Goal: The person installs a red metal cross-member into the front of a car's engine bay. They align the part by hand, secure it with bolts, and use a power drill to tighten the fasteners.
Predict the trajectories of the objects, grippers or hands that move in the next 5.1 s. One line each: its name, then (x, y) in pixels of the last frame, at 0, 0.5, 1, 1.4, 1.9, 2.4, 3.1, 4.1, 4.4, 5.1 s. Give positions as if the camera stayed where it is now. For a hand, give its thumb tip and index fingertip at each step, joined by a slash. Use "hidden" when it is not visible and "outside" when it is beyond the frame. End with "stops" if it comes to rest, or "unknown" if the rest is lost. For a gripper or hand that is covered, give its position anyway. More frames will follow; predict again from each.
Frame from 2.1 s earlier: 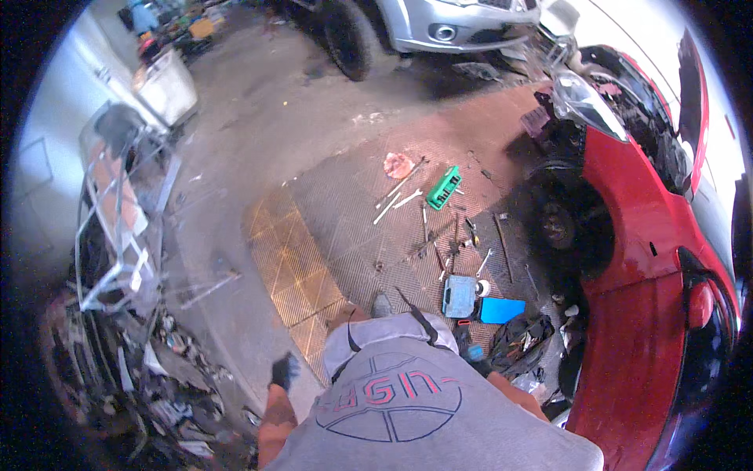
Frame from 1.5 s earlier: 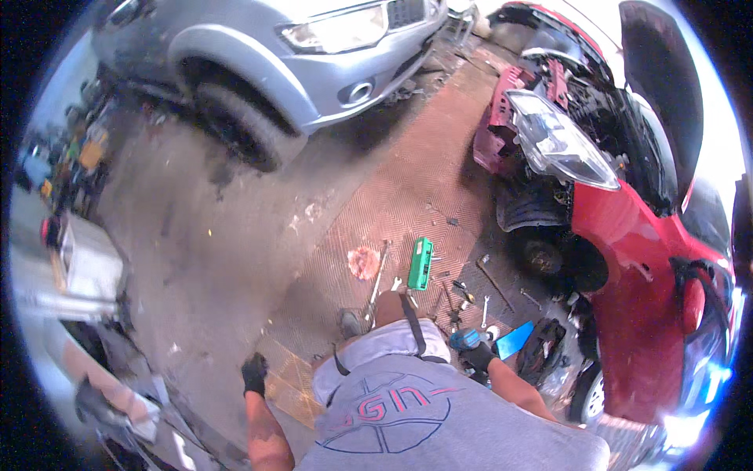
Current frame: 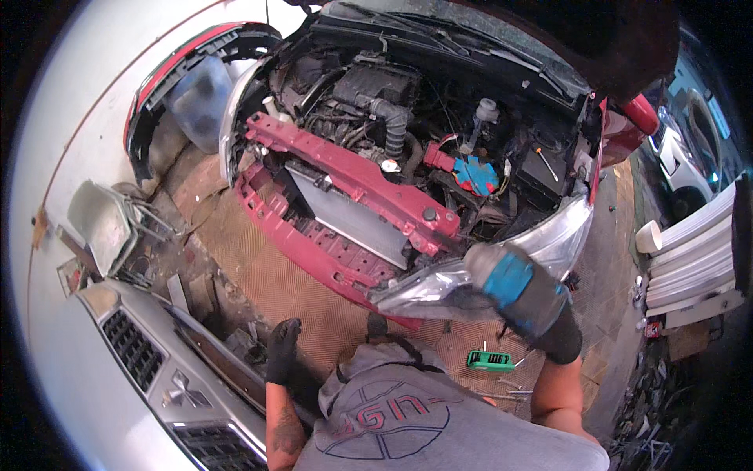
blue cordless drill: (515, 286) (468, 141) (476, 171) (470, 172) stops
left hand: (296, 327)/(299, 322) (270, 299)/(273, 295) (237, 282)/(238, 284) (251, 260)/(253, 263) (260, 259)/(257, 268) (256, 262)/(255, 267) (403, 214)/(426, 186) (412, 230)/(439, 202) (418, 235)/(441, 208) (423, 236)/(443, 209)
right hand: (497, 304)/(483, 269) (470, 159)/(483, 135) (469, 184)/(490, 156) (463, 185)/(488, 163) (473, 97)/(481, 85) (452, 52)/(464, 53) (493, 231)/(500, 228) (438, 240)/(444, 229) (441, 246)/(447, 234) (447, 248)/(448, 240)

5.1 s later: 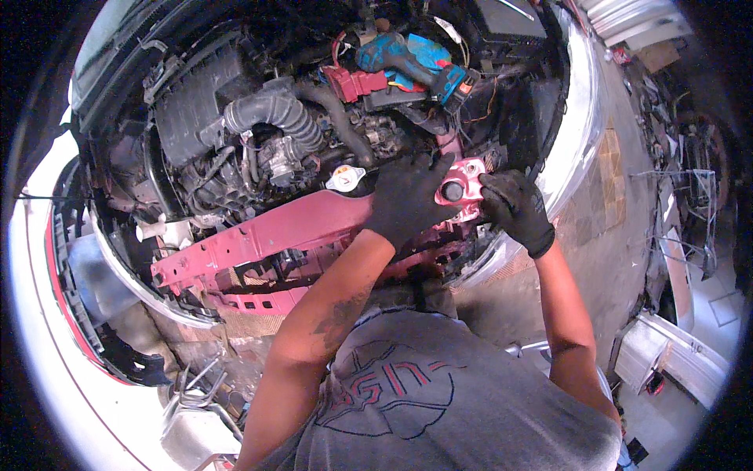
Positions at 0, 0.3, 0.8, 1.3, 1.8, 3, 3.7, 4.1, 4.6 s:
red metal cross-member: (315, 219) (313, 218) (310, 217) (313, 215) (313, 215) (309, 216) (305, 213) (292, 216) (282, 214)
left hand: (459, 209)/(447, 157) (458, 207)/(451, 156) (461, 204)/(454, 155) (463, 203)/(457, 155) (465, 200)/(459, 154) (464, 200)/(455, 162) (465, 199)/(462, 166) (469, 198)/(459, 160) (466, 196)/(459, 152)
right hand: (492, 200)/(485, 190) (491, 187)/(494, 174) (486, 178)/(484, 158) (491, 174)/(483, 158) (491, 172)/(475, 159) (485, 168)/(487, 160) (484, 169)/(485, 157) (479, 168)/(480, 158) (473, 162)/(480, 151)

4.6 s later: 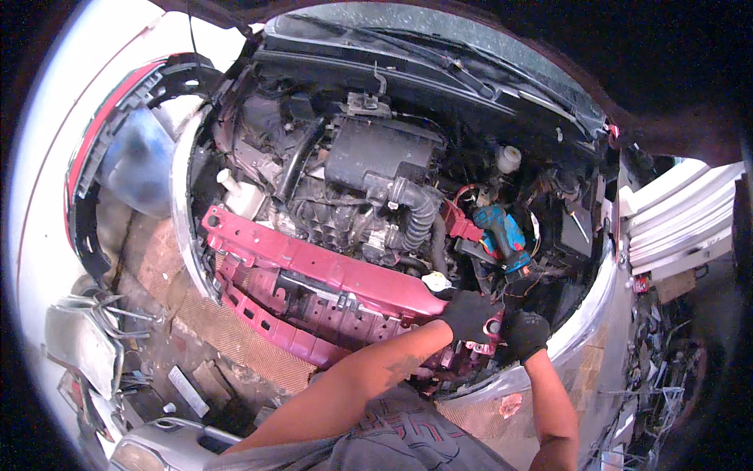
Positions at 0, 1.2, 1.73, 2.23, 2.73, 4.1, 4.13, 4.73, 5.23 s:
red metal cross-member: (347, 272) (292, 253) (292, 253) (292, 253) (292, 253) (299, 251) (301, 251) (305, 260) (346, 269)
left hand: (488, 337)/(499, 306) (197, 205)/(182, 191) (203, 201)/(189, 186) (204, 208)/(188, 188) (202, 201)/(188, 185) (231, 236)/(230, 218) (232, 237)/(231, 218) (237, 234)/(243, 220) (229, 240)/(244, 224)
right hand: (503, 318)/(511, 313) (400, 174)/(407, 145) (373, 54)/(381, 43) (387, 48)/(390, 39) (346, 121)/(351, 110) (243, 208)/(249, 203) (244, 209)/(249, 204) (272, 222)/(274, 211) (361, 312)/(363, 306)

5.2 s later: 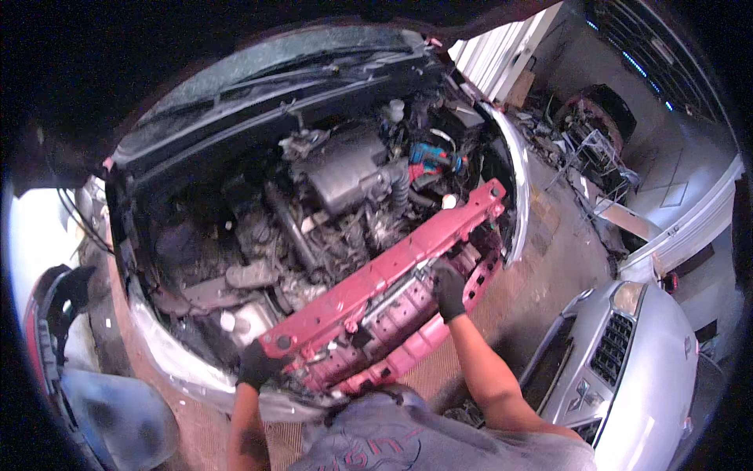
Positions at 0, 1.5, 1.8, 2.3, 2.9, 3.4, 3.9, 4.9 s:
red metal cross-member: (394, 265) (375, 275) (375, 276) (380, 277) (385, 272) (378, 279) (375, 284) (371, 280)
left hand: (293, 360)/(281, 338) (298, 356)/(295, 342) (303, 360)/(294, 352) (312, 363)/(300, 349) (249, 326)/(275, 328) (261, 327)/(292, 335) (258, 330)/(283, 346) (269, 325)/(295, 341)
right hand: (435, 272)/(429, 269) (337, 317)/(342, 333) (341, 316)/(345, 333) (348, 313)/(347, 321) (322, 320)/(332, 323) (333, 320)/(338, 327) (339, 321)/(344, 323) (346, 335)/(347, 328)

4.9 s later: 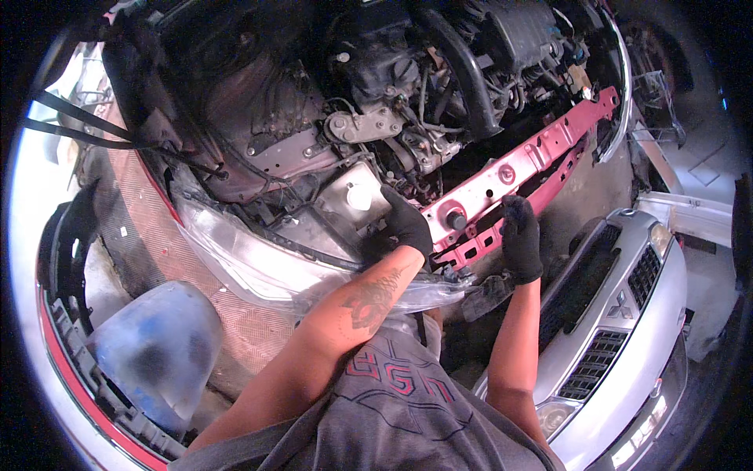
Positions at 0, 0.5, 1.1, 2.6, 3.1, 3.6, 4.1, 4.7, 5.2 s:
left hand: (383, 189)/(403, 206) (388, 188)/(406, 209) (393, 192)/(405, 198) (398, 185)/(421, 188) stops
right hand: (506, 212)/(505, 204) (456, 217)/(448, 195) (449, 226)/(438, 210) (448, 222)/(441, 207) (449, 229)/(438, 212) (449, 225)/(446, 213) (448, 228)/(437, 213) (448, 223)/(444, 213) (445, 218)/(448, 210)

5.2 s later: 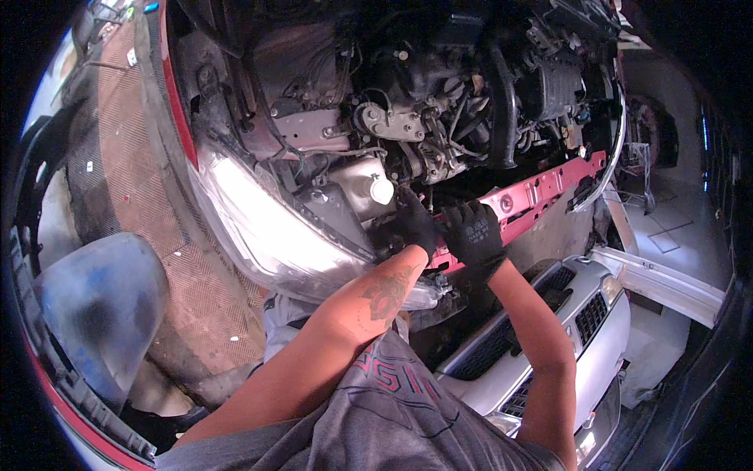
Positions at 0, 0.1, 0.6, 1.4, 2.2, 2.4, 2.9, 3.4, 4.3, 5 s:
left hand: (403, 188)/(419, 194) (404, 188)/(418, 195) (402, 189)/(416, 193) (409, 186)/(406, 184) (412, 185)/(402, 191) (415, 189)/(409, 188) (415, 192)/(406, 182) (414, 185)/(413, 187) (410, 189)/(397, 192) (411, 203)/(392, 191)
right hand: (447, 227)/(450, 221) (446, 230)/(448, 223) (445, 230)/(445, 222) (446, 224)/(445, 215) (448, 225)/(450, 215) (445, 231)/(445, 218) (450, 227)/(451, 220) (448, 227)/(448, 218) (450, 232)/(452, 227) (462, 241)/(464, 233)

